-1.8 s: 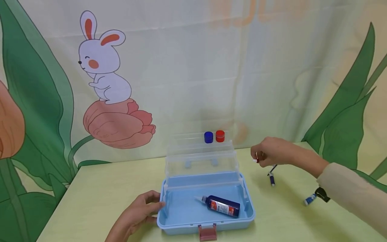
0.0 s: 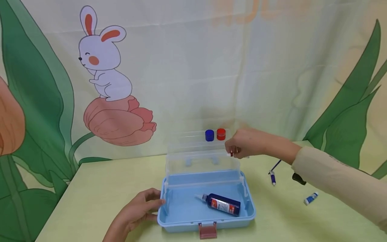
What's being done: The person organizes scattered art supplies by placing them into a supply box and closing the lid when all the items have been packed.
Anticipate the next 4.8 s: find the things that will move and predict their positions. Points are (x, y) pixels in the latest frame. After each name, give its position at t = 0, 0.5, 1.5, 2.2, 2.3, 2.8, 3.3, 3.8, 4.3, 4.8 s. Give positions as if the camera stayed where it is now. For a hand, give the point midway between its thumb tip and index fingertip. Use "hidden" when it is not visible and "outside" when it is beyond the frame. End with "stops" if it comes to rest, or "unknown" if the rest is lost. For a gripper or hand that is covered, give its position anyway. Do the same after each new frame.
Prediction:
red paint tube: (232, 153) (226, 155) (213, 154) (229, 171) stops
blue paint tube: (311, 198) (311, 198) (311, 198) (311, 198) (311, 198) (311, 198) (311, 198) (306, 198) (303, 192) (293, 188)
right hand: (223, 152) (219, 154) (207, 153) (227, 150) (235, 152) (274, 172) (291, 191) (291, 191) (288, 189) (280, 182)

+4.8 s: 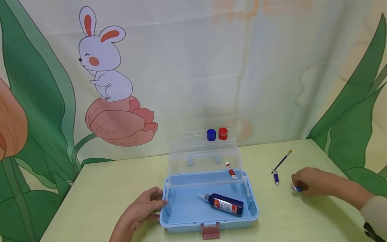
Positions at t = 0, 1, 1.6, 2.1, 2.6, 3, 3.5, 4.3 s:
blue paint tube: (297, 188) (273, 179) (262, 172) (256, 169) (245, 166) (240, 165) (233, 164) (227, 167)
right hand: (283, 182) (262, 173) (251, 171) (246, 168) (236, 165) (229, 162) (223, 161) (217, 161)

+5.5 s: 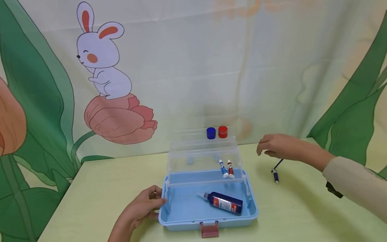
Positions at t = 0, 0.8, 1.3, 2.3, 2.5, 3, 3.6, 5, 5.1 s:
purple paint tube: (276, 176) (276, 177) (274, 176) (273, 174) (274, 174) (268, 171) (255, 161) hidden hidden
right hand: (251, 152) (263, 171) (261, 171) (261, 170) (261, 169) (255, 167) (244, 159) (214, 161) (213, 160)

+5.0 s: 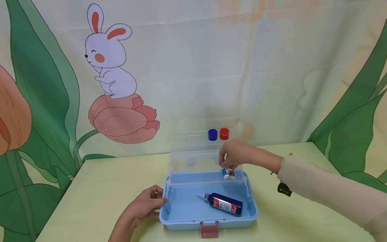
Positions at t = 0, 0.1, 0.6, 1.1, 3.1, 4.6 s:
right hand: (215, 162) (215, 161) (211, 161) (223, 144) (268, 156) (262, 150)

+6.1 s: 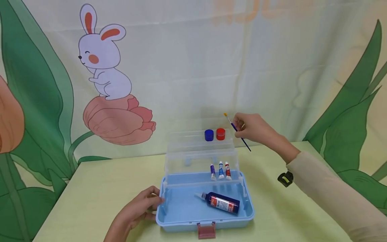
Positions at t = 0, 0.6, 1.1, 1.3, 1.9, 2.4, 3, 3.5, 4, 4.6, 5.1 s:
blue-handled paintbrush: (237, 132) (218, 124) (208, 125) (206, 126) (203, 130) (202, 133) (208, 149) stops
left hand: (163, 189) (163, 189) (163, 189) (164, 189) (163, 189) (163, 189) (163, 189) (163, 189) (163, 188) (163, 176) (164, 175)
right hand: (227, 130) (210, 126) (201, 126) (200, 128) (199, 131) (197, 133) (199, 131) (220, 138) (234, 160) (233, 168) (232, 170)

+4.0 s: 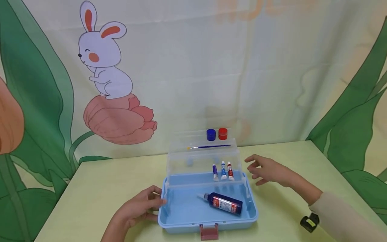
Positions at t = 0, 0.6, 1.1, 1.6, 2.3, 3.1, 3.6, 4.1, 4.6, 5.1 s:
blue supply box with clear lid: (207, 194) (207, 194) (207, 194) (207, 194) (207, 192) (207, 189) (208, 185) stops
left hand: (165, 188) (164, 176) (166, 175) (165, 175) (166, 177) (166, 172) (167, 170) (165, 170) (167, 166) (168, 165)
right hand: (236, 160) (236, 168) (234, 170) (235, 171) (236, 172) (236, 169) (235, 166) (236, 164) (236, 160) (236, 159)

